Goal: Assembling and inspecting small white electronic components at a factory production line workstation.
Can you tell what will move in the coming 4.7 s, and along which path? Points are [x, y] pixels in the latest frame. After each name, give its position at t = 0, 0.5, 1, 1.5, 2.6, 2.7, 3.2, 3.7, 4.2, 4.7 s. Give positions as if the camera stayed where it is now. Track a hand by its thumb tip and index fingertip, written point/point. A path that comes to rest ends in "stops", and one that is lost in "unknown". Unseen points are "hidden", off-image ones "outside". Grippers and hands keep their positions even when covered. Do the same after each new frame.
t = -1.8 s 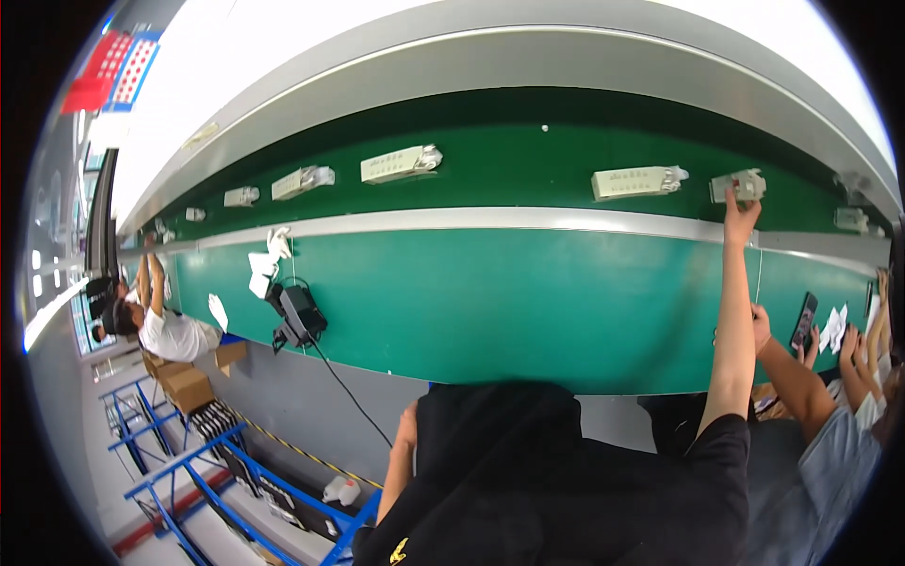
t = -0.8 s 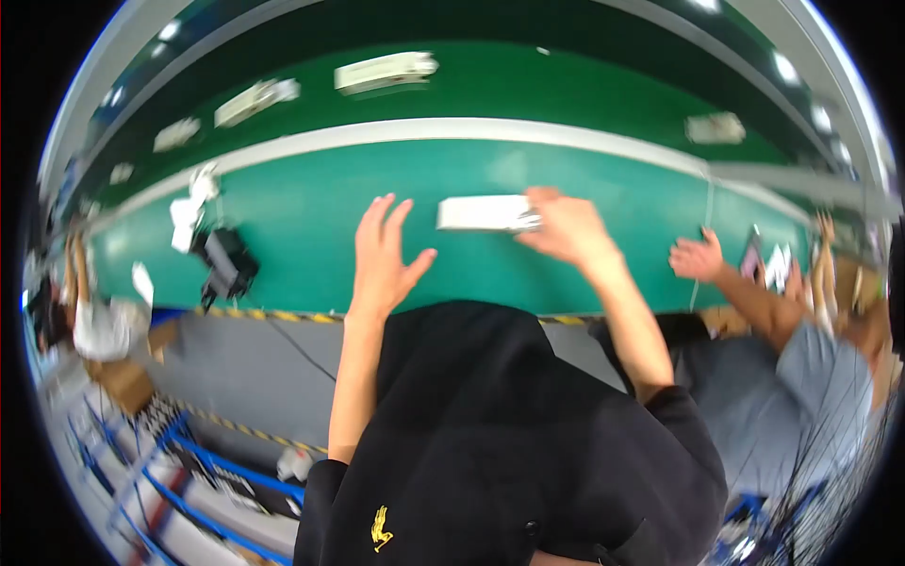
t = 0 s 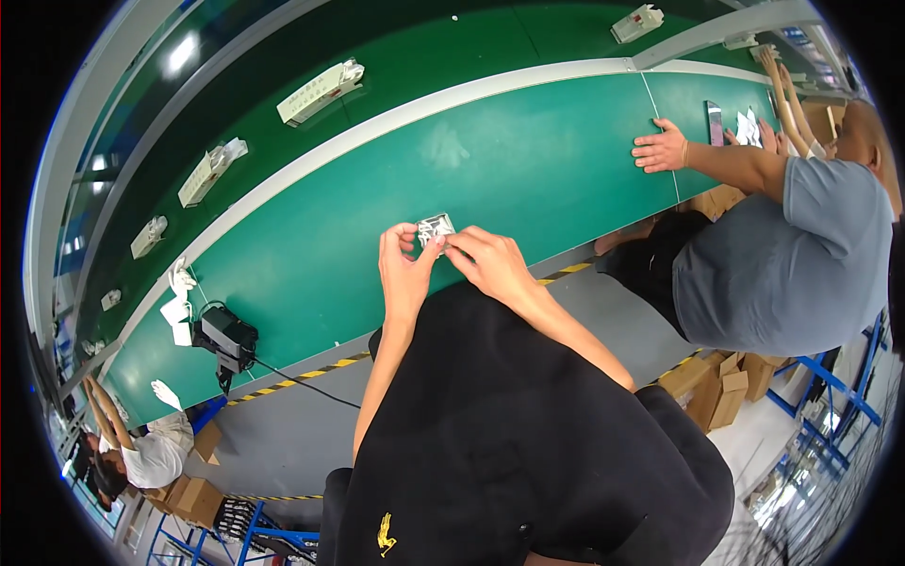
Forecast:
small white carton: [436, 231] [412, 244] [371, 273] [354, 269] [312, 267] [308, 269] [296, 285] [281, 288] [282, 295] [284, 297]
left hand: [436, 242]/[410, 218] [395, 248]/[392, 226] [374, 258]/[376, 247] [363, 249]/[355, 252] [343, 264]/[335, 252] [339, 263]/[331, 251] [329, 271]/[322, 261] [287, 290]/[285, 280] [274, 300]/[273, 290] [267, 298]/[273, 285]

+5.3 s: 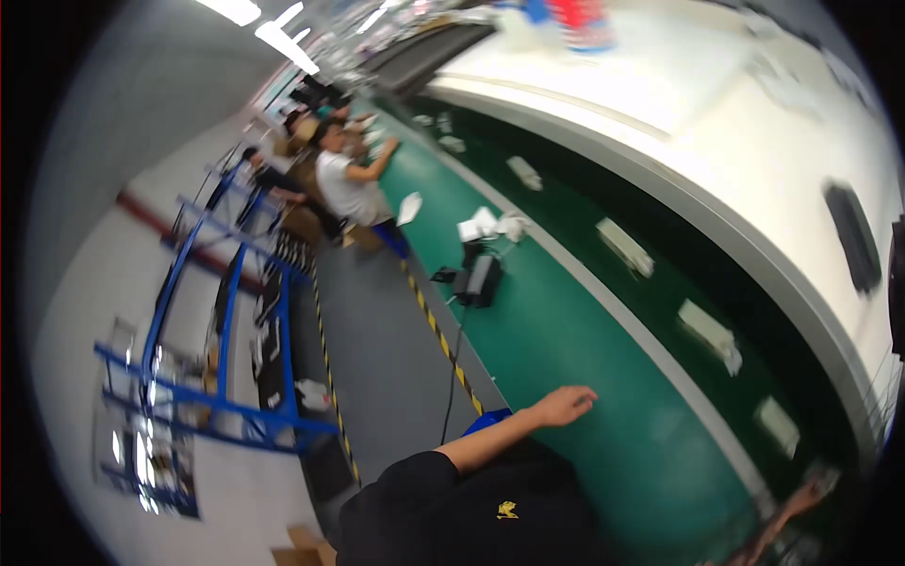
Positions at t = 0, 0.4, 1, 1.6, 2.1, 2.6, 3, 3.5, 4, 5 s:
small white carton: [778, 424] [778, 424] [766, 440] [575, 370] [576, 383] [587, 385] [598, 384] [600, 387] [597, 382] [777, 383]
left hand: [590, 405]/[593, 398] [600, 431]/[606, 424] [604, 413]/[609, 406] [611, 413]/[629, 384] [604, 417]/[621, 390] [601, 407]/[613, 400] [590, 384]/[602, 374] [587, 381]/[594, 375] [589, 390]/[603, 373] [628, 344]/[634, 341]
right hand: [822, 471]/[831, 468] [822, 431]/[815, 442] [789, 452]/[788, 459] [628, 405]/[644, 390] [600, 407]/[611, 405] [591, 406]/[600, 407] [592, 407]/[609, 395] [580, 397]/[591, 391] [583, 408]/[601, 391] [762, 381]/[787, 380]

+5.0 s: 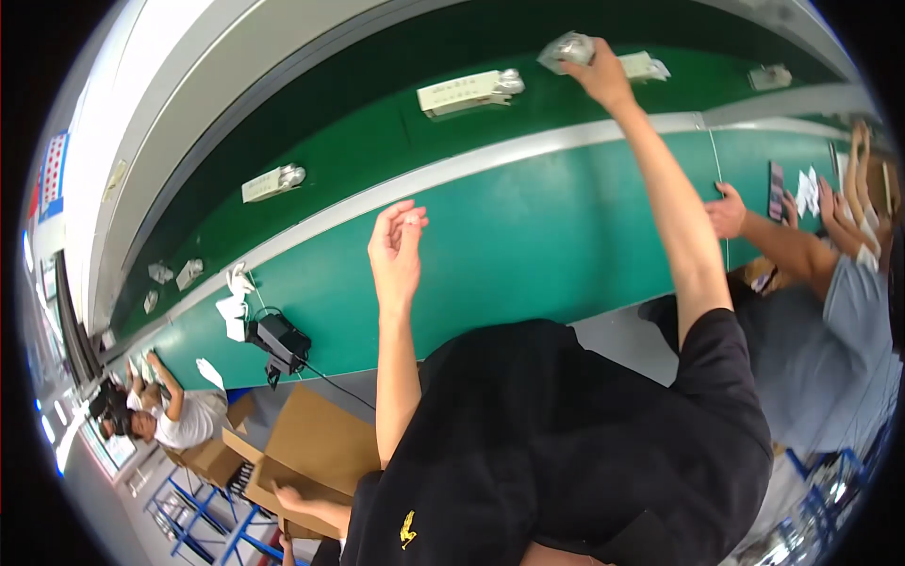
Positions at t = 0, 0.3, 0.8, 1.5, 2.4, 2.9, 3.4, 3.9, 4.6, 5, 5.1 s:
small white carton: [568, 52] [651, 25] stops
small white carton: [639, 67] [639, 67] [576, 125] [444, 279] [445, 311] [437, 314] [415, 312] [398, 325] [401, 318] [401, 322] [396, 327]
left hand: [398, 227]/[399, 215] [393, 229]/[387, 220] [410, 236]/[398, 223] [465, 283]/[440, 253] [449, 287]/[430, 267] [432, 288]/[410, 268] [421, 288]/[410, 269] [401, 297]/[392, 282] [393, 292]/[385, 280] [397, 307]/[390, 293] [393, 310]/[386, 296]
right hand: [541, 75]/[560, 48] [599, 76]/[586, 30] [612, 154]/[608, 120] [478, 269]/[470, 257] [476, 290]/[472, 281] [469, 305]/[467, 297] [437, 317]/[433, 311] [411, 314]/[416, 310] [408, 338]/[408, 328] [418, 344]/[409, 328] [421, 344]/[412, 330]

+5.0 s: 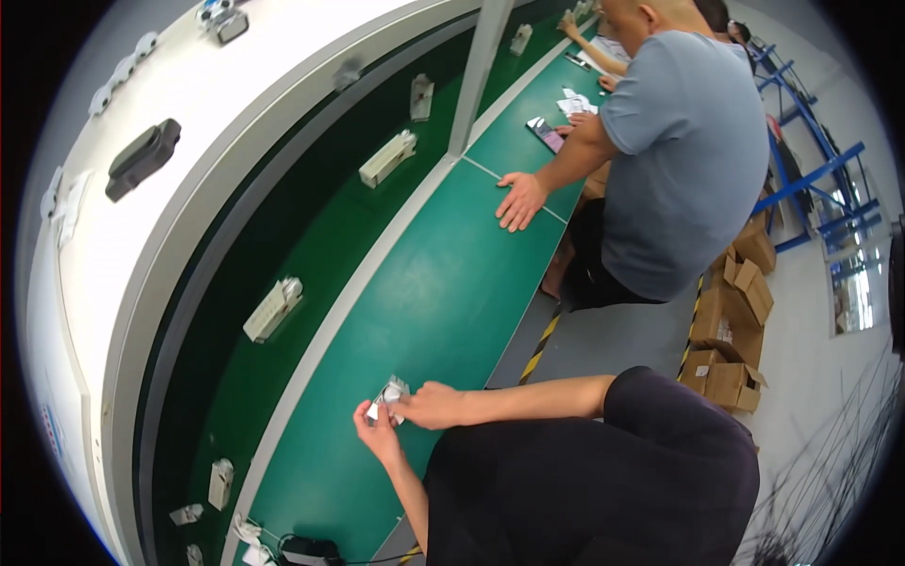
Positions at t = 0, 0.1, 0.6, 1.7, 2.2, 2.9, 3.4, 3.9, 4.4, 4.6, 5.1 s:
small white carton: [389, 400] [387, 405] [341, 254] [320, 195] stops
small white carton: [387, 158] [387, 158] [387, 158] [378, 167] [352, 157] [323, 175] [291, 197] stops
small white carton: [273, 310] [273, 310] [273, 310] [273, 310] [273, 310] [246, 311] [313, 476] [322, 532] [314, 547] [309, 551] [189, 402]
left hand: [381, 403]/[368, 399] [379, 406]/[367, 402] [358, 423]/[356, 417] [361, 447]/[360, 443] [351, 467]/[350, 463] [347, 476]/[344, 471] [356, 472]/[325, 455] [369, 491]/[338, 477] [365, 500]/[335, 488] [364, 508]/[332, 492] [319, 522]/[287, 514]
right hand: [415, 416]/[399, 408] [417, 414]/[402, 408] [372, 250]/[361, 248] [383, 159]/[405, 149] [364, 159]/[363, 151] [300, 300]/[283, 284] [362, 460]/[330, 438] [379, 518]/[348, 501] [376, 527]/[338, 514] [369, 509]/[334, 483] [248, 339]/[245, 304]

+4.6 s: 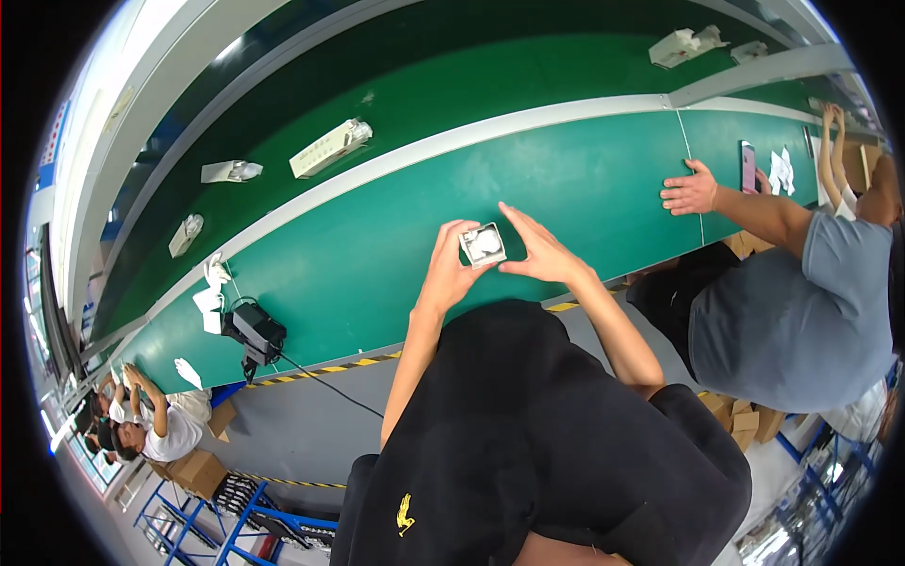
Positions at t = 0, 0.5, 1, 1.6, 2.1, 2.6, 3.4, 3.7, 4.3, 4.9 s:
small white carton: [482, 245] [505, 30] [575, 8] stops
small white carton: [330, 147] [330, 147] [333, 151] [416, 230] [424, 262] [423, 260] [413, 278] [387, 293] [366, 307] [297, 310]
left hand: [487, 260]/[476, 223] [401, 246]/[378, 216] [359, 155]/[349, 126] [439, 235]/[421, 209] [445, 258]/[424, 229] [441, 264]/[415, 227] [424, 285]/[411, 245] [426, 285]/[401, 257] [411, 296]/[384, 268] [348, 298]/[315, 263]
right hand: [498, 263]/[492, 216] [509, 56]/[531, 36] [481, 145]/[492, 128] [449, 234]/[449, 209] [438, 272]/[431, 245] [427, 261]/[436, 220] [421, 287]/[418, 229] [414, 293]/[413, 237] [403, 287]/[405, 243] [367, 289]/[359, 242]

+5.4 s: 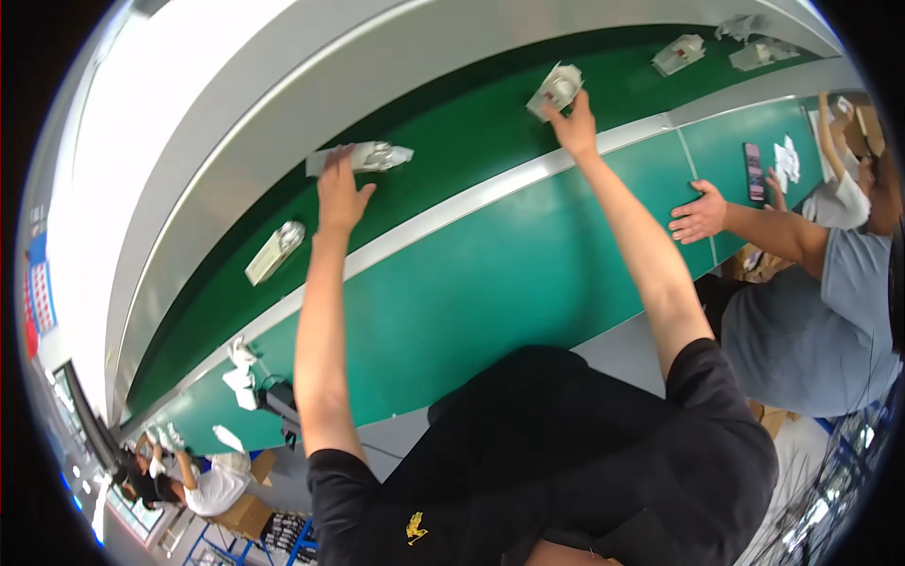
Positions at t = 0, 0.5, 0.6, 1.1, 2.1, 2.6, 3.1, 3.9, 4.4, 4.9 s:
small white carton: [556, 91] [540, 140] stops
small white carton: [356, 158] [462, 235] [471, 266] [464, 333] [429, 378] [393, 405] [380, 402] stops
left hand: [369, 186]/[350, 147] [463, 248]/[443, 216] [475, 275]/[454, 246] [480, 320]/[455, 301] [454, 353]/[430, 330] [409, 351]/[397, 323] [405, 357]/[399, 335] [398, 350]/[392, 337] stops
right hand: [543, 109]/[567, 89] [484, 241]/[500, 203] [477, 261]/[487, 222] [484, 323]/[482, 276] [459, 353]/[452, 320] [429, 374]/[421, 354] [420, 398]/[409, 381] [416, 388]/[407, 373] [422, 397]/[425, 382] [424, 400]/[428, 386]

